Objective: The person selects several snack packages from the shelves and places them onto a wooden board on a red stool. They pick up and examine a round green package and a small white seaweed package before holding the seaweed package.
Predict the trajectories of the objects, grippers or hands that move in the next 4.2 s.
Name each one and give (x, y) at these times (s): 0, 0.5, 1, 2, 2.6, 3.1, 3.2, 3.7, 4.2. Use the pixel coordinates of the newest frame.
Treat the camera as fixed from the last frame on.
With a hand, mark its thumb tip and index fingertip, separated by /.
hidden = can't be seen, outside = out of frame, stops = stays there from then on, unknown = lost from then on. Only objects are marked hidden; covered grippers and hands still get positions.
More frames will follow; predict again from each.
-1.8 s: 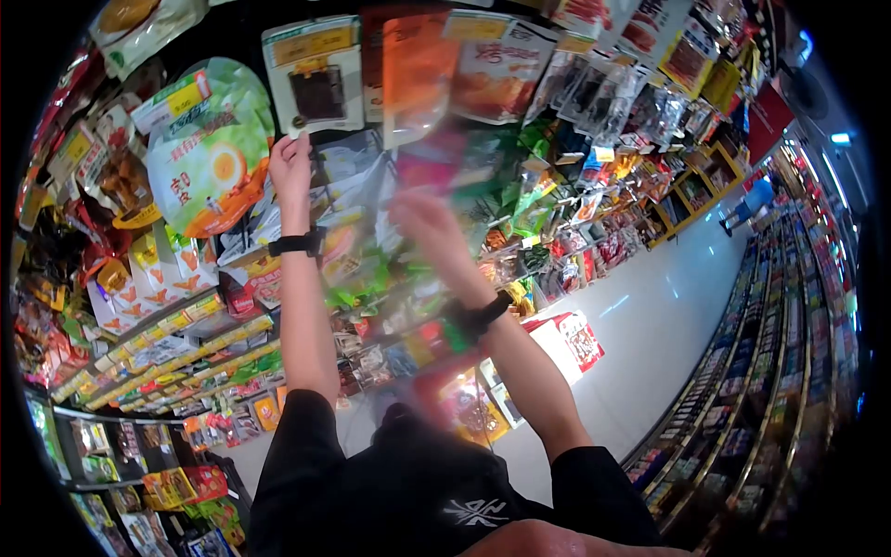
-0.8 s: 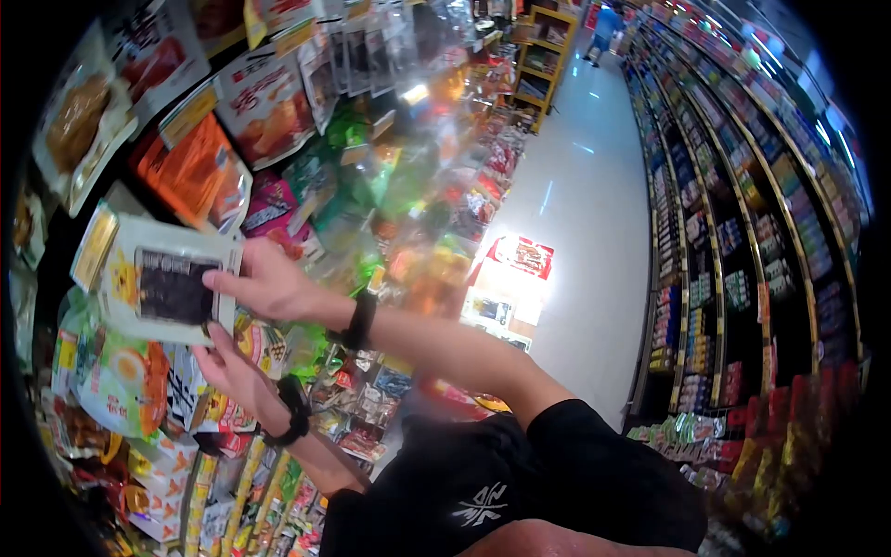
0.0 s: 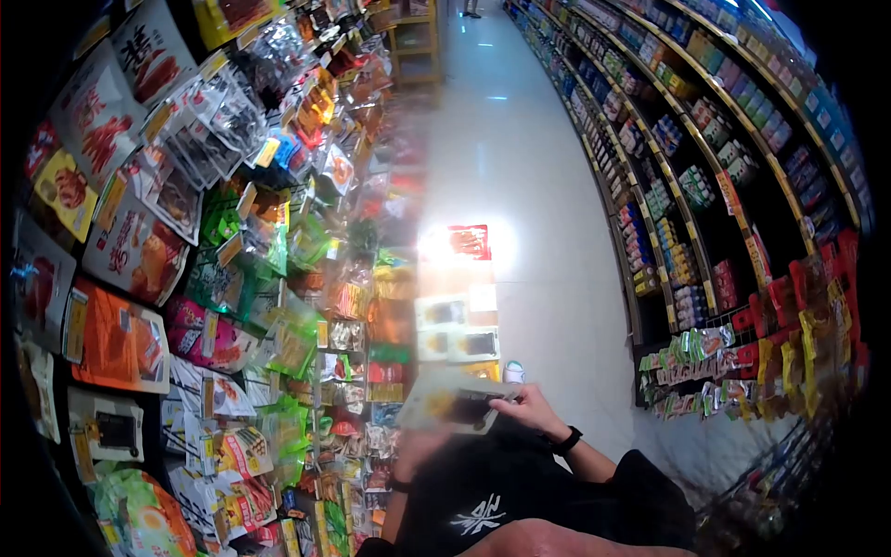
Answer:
white seaweed snack package: (457, 402) (515, 365) (581, 299) (678, 291) (689, 197) (663, 184) (658, 178) (621, 170) (583, 160)
left hand: (448, 422)/(444, 407) (507, 400)/(502, 386) (580, 352)/(568, 354) (667, 330)/(657, 326) (681, 241)/(672, 238) (659, 223)/(651, 224) (650, 214)/(642, 214) (607, 199)/(602, 201) (573, 180)/(566, 180)
right hand: (494, 403)/(492, 398) (526, 383)/(517, 375) (588, 324)/(577, 319) (683, 318)/(674, 319) (694, 226)/(685, 227) (670, 216)/(659, 216) (664, 209)/(652, 206) (623, 193)/(612, 193) (582, 185)/(570, 183)

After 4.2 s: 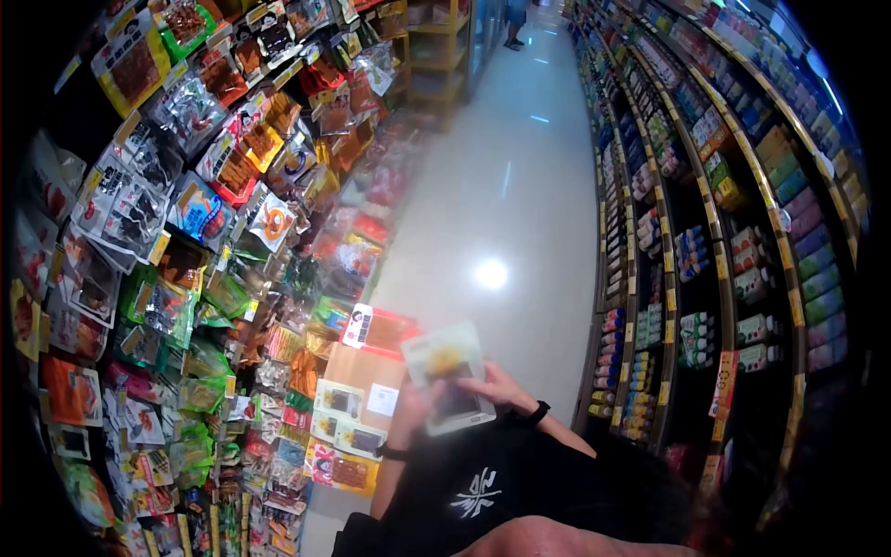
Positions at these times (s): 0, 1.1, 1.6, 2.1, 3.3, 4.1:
white seaweed snack package: (450, 377) (475, 281) (447, 301) (407, 342) (374, 385) (369, 384)
left hand: (443, 383)/(441, 373) (464, 274)/(459, 270) (439, 295)/(439, 293) (394, 343)/(395, 339) (365, 394)/(363, 386) (373, 409)/(368, 404)
right hand: (464, 385)/(456, 369) (485, 262)/(474, 260) (458, 286)/(447, 281) (415, 330)/(404, 317) (378, 385)/(370, 377) (392, 398)/(391, 395)

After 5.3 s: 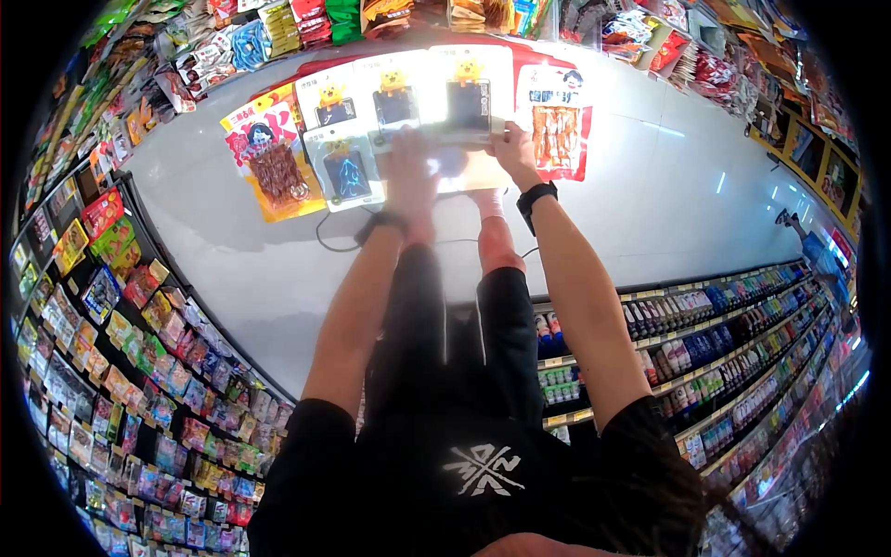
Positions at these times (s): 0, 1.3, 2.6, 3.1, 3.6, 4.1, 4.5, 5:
left hand: (438, 171)/(418, 134) (456, 263)/(443, 226) (519, 406)/(532, 384) (500, 425)/(507, 402) (435, 432)/(442, 411) (378, 448)/(388, 435) (372, 447)/(382, 436) (392, 456)/(402, 442)
right hand: (491, 135)/(493, 129) (519, 271)/(528, 254) (517, 364)/(516, 358) (508, 386)/(508, 380) (459, 433)/(457, 430) (396, 464)/(393, 457) (375, 464)/(375, 455) (406, 460)/(399, 455)

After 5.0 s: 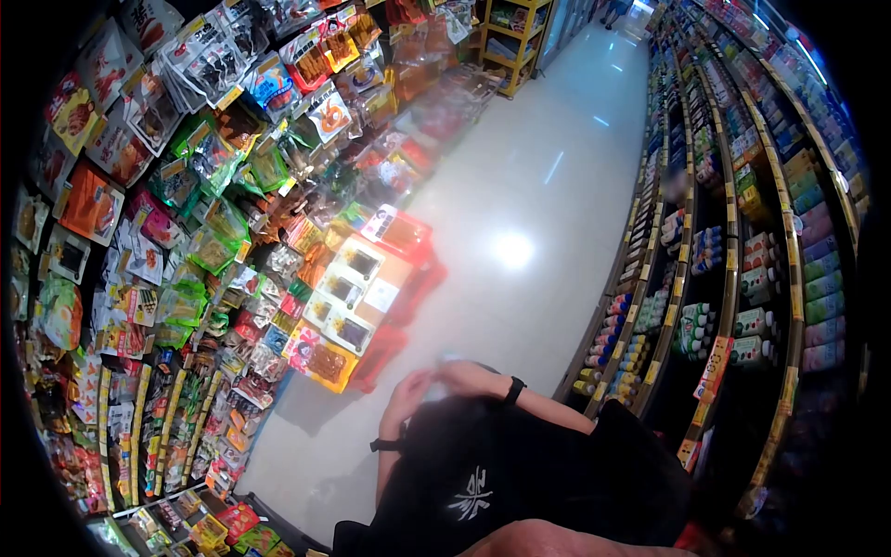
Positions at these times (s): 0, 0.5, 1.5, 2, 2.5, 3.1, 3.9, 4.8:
left hand: (429, 382)/(430, 370) (431, 371)/(428, 360) (356, 468)/(348, 453) (333, 505)/(327, 496) (306, 495)/(300, 489) (208, 425)/(203, 415) (83, 295)/(85, 286) (74, 283)/(79, 280)
right hand: (446, 381)/(437, 381) (433, 374)/(427, 373) (355, 471)/(341, 470) (330, 492)/(326, 491) (292, 484)/(293, 482) (236, 430)/(235, 428) (88, 324)/(89, 312) (78, 289)/(83, 281)

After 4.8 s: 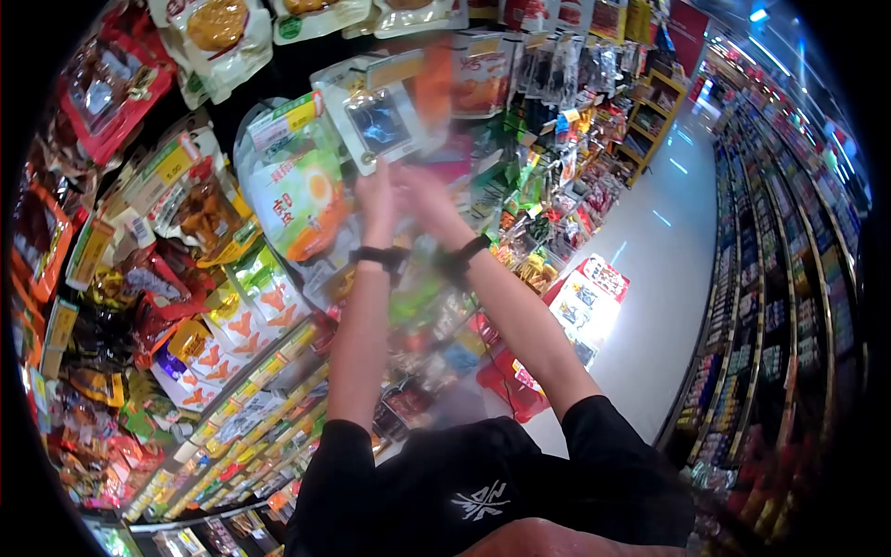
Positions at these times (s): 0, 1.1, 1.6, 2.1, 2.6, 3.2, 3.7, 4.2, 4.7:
white seaweed snack package: (373, 114) (521, 376) (514, 389) (521, 391) (563, 389) (640, 394) (638, 381) (613, 360) (599, 331)
left hand: (383, 157)/(384, 160) (502, 393)/(503, 375) (469, 383)/(467, 384) (485, 400)/(484, 393) (519, 391)/(516, 391) (596, 405)/(593, 407) (600, 387)/(598, 388) (590, 366)/(588, 369) (610, 352)/(606, 355)
right hand: (404, 169)/(396, 167) (530, 407)/(534, 382) (531, 415)/(533, 404) (536, 414)/(539, 407) (585, 407)/(583, 400) (643, 409)/(642, 411) (643, 398)/(642, 401) (623, 375)/(620, 374) (608, 343)/(606, 346)

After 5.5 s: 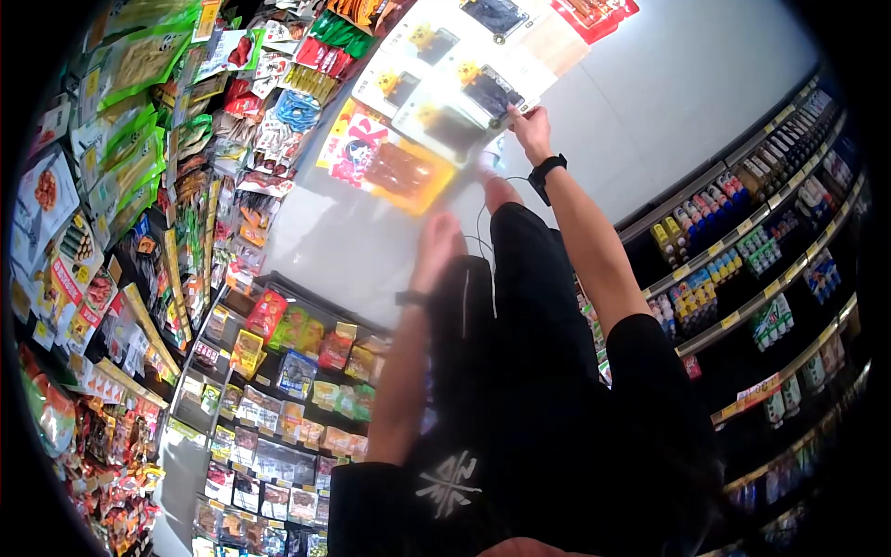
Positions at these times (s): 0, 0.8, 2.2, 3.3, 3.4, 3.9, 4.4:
white seaweed snack package: (487, 88) (473, 113) stops
left hand: (452, 219)/(451, 214) (413, 258)/(412, 253) (352, 311)/(354, 305) (203, 313)/(204, 307) (140, 343)/(139, 333) unknown
right hand: (510, 107)/(525, 113) (524, 143)/(535, 141) (448, 326)/(449, 318) (399, 327)/(399, 314) (341, 330)/(341, 315) (82, 469)/(67, 449) unknown

